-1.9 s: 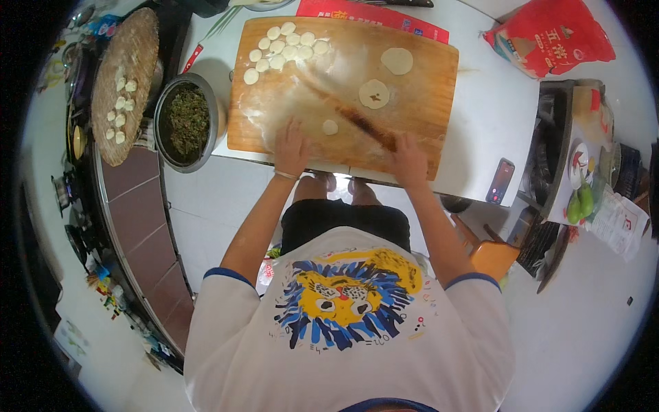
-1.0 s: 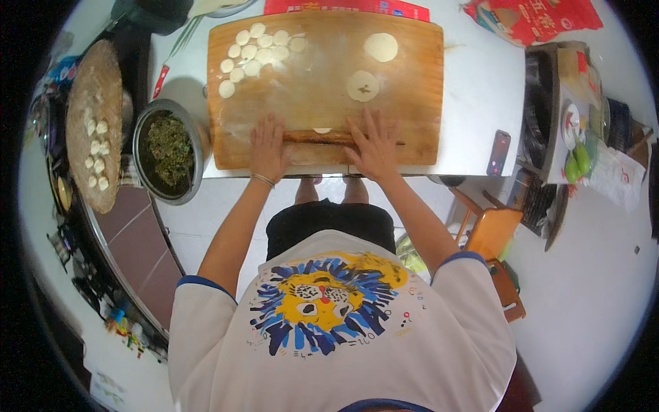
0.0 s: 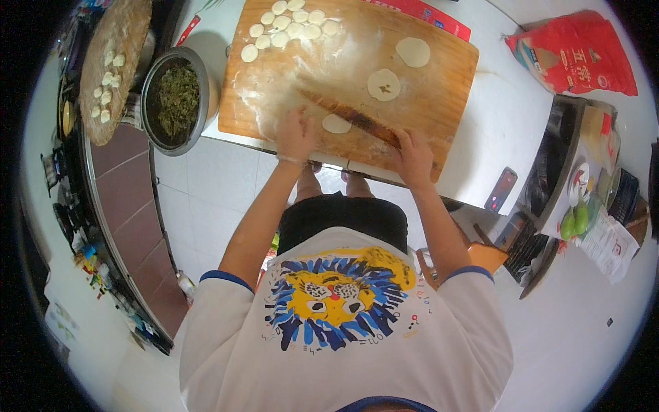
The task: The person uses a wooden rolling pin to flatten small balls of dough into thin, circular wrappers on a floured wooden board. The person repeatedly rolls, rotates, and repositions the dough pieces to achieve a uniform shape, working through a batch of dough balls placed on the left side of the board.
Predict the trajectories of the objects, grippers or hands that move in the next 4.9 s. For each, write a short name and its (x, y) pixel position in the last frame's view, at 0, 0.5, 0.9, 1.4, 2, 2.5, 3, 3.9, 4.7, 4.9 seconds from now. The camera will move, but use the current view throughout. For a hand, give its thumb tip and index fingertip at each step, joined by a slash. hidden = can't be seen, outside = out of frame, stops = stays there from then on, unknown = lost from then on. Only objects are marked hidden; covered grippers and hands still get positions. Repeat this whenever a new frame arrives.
tapered wooden rolling pin: (358, 119) (346, 137) (342, 137) (343, 92) (365, 108) (345, 125) (346, 140) (352, 108) (349, 126) (341, 122)
round piece of dough: (337, 124) (340, 123) (337, 122) (358, 113) (344, 124) (342, 129) (344, 135) (353, 130) (338, 120) (337, 121)
left hand: (315, 120)/(305, 105) (311, 143)/(300, 114) (308, 146)/(296, 118) (327, 108)/(313, 88) (335, 128)/(330, 119) (319, 124)/(313, 95) (315, 149)/(306, 121) (349, 126)/(346, 119) (316, 136)/(311, 107) (303, 140)/(288, 116)
right hand: (392, 147)/(396, 130) (365, 142)/(369, 111) (364, 138)/(369, 108) (375, 130)/(386, 119) (390, 143)/(400, 130) (367, 124)/(374, 96) (363, 146)/(370, 118) (376, 140)/(376, 142) (367, 131)/(371, 107) (368, 144)/(374, 125)

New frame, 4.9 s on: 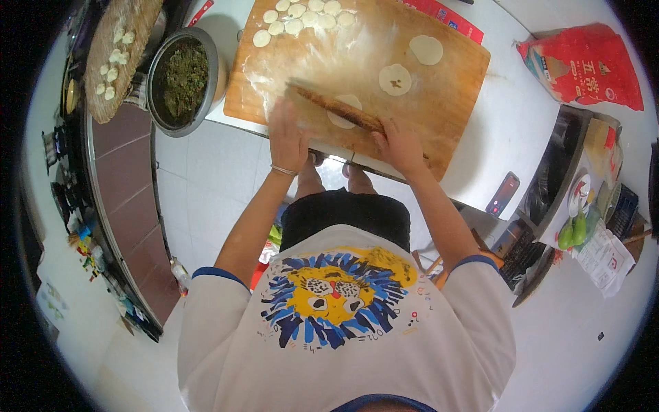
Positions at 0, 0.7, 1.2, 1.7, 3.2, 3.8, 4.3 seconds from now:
tapered wooden rolling pin: (348, 112) (415, 109) (427, 115) (365, 117) (362, 102) (388, 114) (385, 117)
round piece of dough: (345, 111) (360, 102) (394, 15) stops
round piece of dough: (345, 19) (345, 19) (346, 15) hidden (369, 109) (354, 119) (360, 119)
left hand: (309, 128)/(295, 102) (353, 99)/(354, 90) (346, 39)/(353, 26) (325, 122)/(313, 94) (342, 109)/(345, 101) (341, 118)/(335, 108) (351, 131)/(359, 111)
right hand: (374, 136)/(381, 118) (428, 155)/(433, 147) (436, 160)/(440, 153) (394, 143)/(403, 126) (383, 142)/(375, 142) (404, 153)/(416, 139) (403, 153)/(415, 138)

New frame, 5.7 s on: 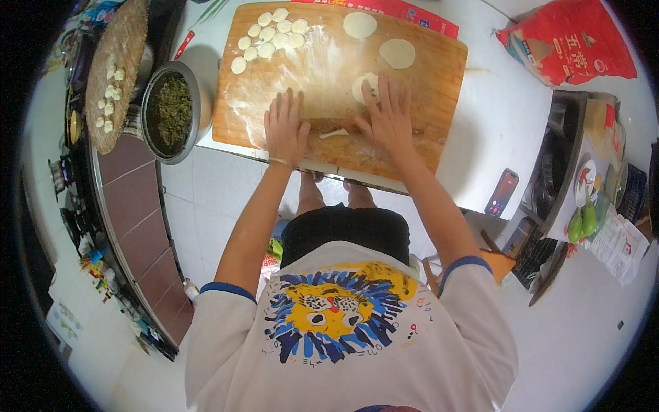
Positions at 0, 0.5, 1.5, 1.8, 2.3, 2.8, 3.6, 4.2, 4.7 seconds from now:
tapered wooden rolling pin: (345, 126) (347, 143) (379, 114) (377, 115) (370, 117) (371, 118) (370, 113) stops
round piece of dough: (335, 132) (335, 135) (359, 144) (330, 129) (330, 129) (329, 128) (330, 130) (329, 130) (346, 134)
left hand: (307, 122)/(296, 95) (308, 156)/(294, 130) (353, 136)/(348, 131) (323, 139)/(315, 135) (338, 159)/(329, 125) (343, 162)/(338, 128) (330, 139)/(323, 109) (323, 126)/(320, 112) (336, 128)/(332, 118)
right hand: (356, 117)/(366, 85) (365, 155)/(369, 136) (396, 151)/(404, 145) (395, 151)/(403, 143) (389, 151)/(397, 143) (389, 152)/(398, 144) (390, 148)/(397, 143) stops

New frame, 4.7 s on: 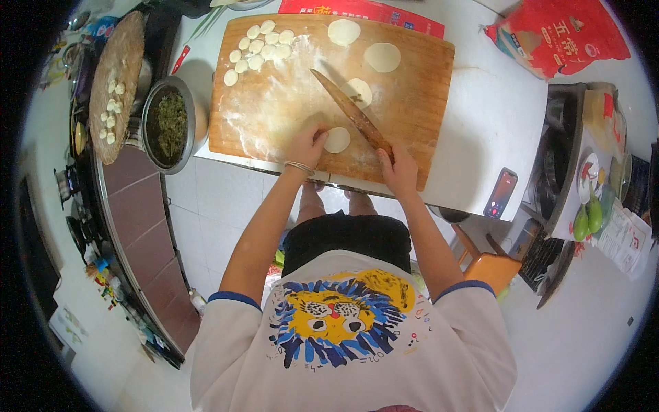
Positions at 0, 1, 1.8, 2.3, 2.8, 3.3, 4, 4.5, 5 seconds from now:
tapered wooden rolling pin: (357, 117) (356, 144) (345, 151) (351, 124) (377, 104) (393, 99) (390, 98) (387, 99) (343, 142)
left hand: (326, 135)/(322, 126) (314, 152)/(301, 123) (317, 162)/(305, 132) (326, 153)/(316, 128) (337, 138)/(329, 130) (333, 141)/(329, 134) (332, 161)/(323, 130) (327, 163)/(319, 132) (310, 155)/(296, 127)
right hand: (380, 151)/(387, 146) (364, 152)/(368, 131) (362, 149)/(363, 122) (379, 157)/(388, 141) (390, 146)/(397, 139) (397, 142)/(403, 136) (397, 145)/(402, 138) (396, 144)/(401, 136) (368, 158)/(372, 139)

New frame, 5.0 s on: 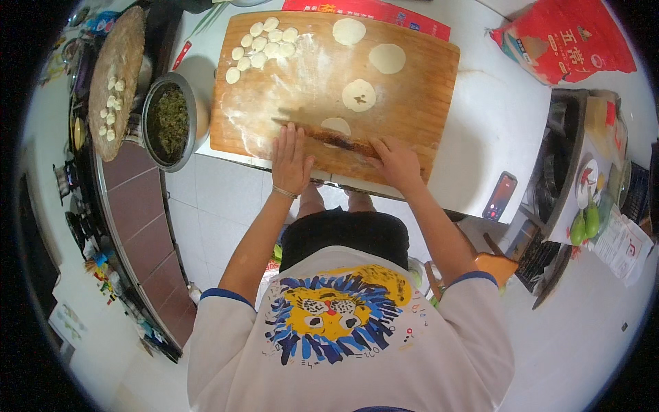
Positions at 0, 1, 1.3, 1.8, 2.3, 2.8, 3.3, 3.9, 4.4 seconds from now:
tapered wooden rolling pin: (345, 142) (381, 103) (386, 110) (357, 141) (350, 151) (363, 121) (397, 130) (440, 130) (411, 128)
round piece of dough: (336, 130) (338, 134) (344, 141) (334, 147) (334, 145) (333, 144) (336, 147) (420, 83) (420, 83)
left hand: (311, 155)/(298, 127) (338, 134)/(334, 116) (337, 143)/(334, 134) (307, 160)/(298, 141) (316, 156)/(308, 127) (322, 137)/(311, 111) (332, 141)/(327, 132) (385, 74)/(381, 62) (299, 70)/(299, 54)
right hand: (369, 159)/(374, 140) (393, 141)/(401, 136) (398, 146)/(406, 141) (379, 161)/(389, 147) (366, 154)/(379, 137) (380, 154)/(392, 145) (405, 170)/(414, 164) (436, 171)/(439, 168) (415, 172)/(421, 169)

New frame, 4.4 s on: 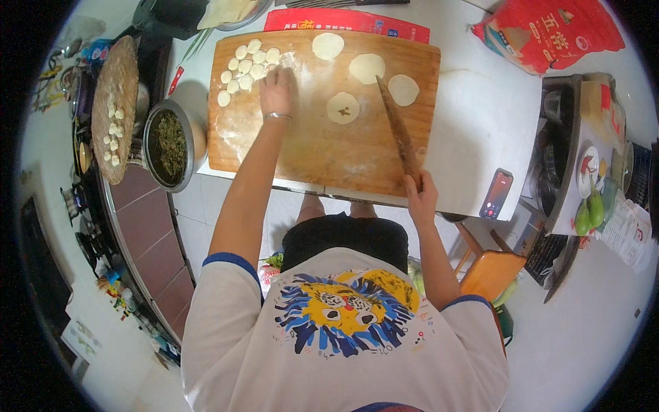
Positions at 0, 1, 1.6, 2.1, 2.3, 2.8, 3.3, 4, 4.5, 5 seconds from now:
tapered wooden rolling pin: (399, 134) (389, 132) (326, 137) (319, 147) (322, 145) (344, 126) (319, 141) (322, 149) (324, 137) (359, 125)
round piece of dough: (272, 70) hidden (309, 149) (308, 156) (308, 155) (322, 148) (315, 153) (318, 158) (326, 147) (337, 146)
dough wrapper with torn center: (343, 108) (324, 76) stops
left hand: (288, 86)/(286, 70) (343, 109)/(327, 80) (295, 150)/(281, 124) (296, 159)/(279, 134) (291, 154)/(274, 131) (330, 157)/(323, 135) (294, 150)/(275, 126) (299, 164)/(281, 138) (321, 151)/(315, 135) (334, 144)/(332, 140)
right hand: (406, 178)/(413, 174) (396, 174)/(404, 169) (341, 151)/(346, 125) (338, 142)/(338, 114) (344, 153)/(350, 137) (365, 154)/(373, 146) (337, 141)/(340, 116) (349, 160)/(350, 136) (350, 163)/(355, 158) (377, 161)/(388, 148)

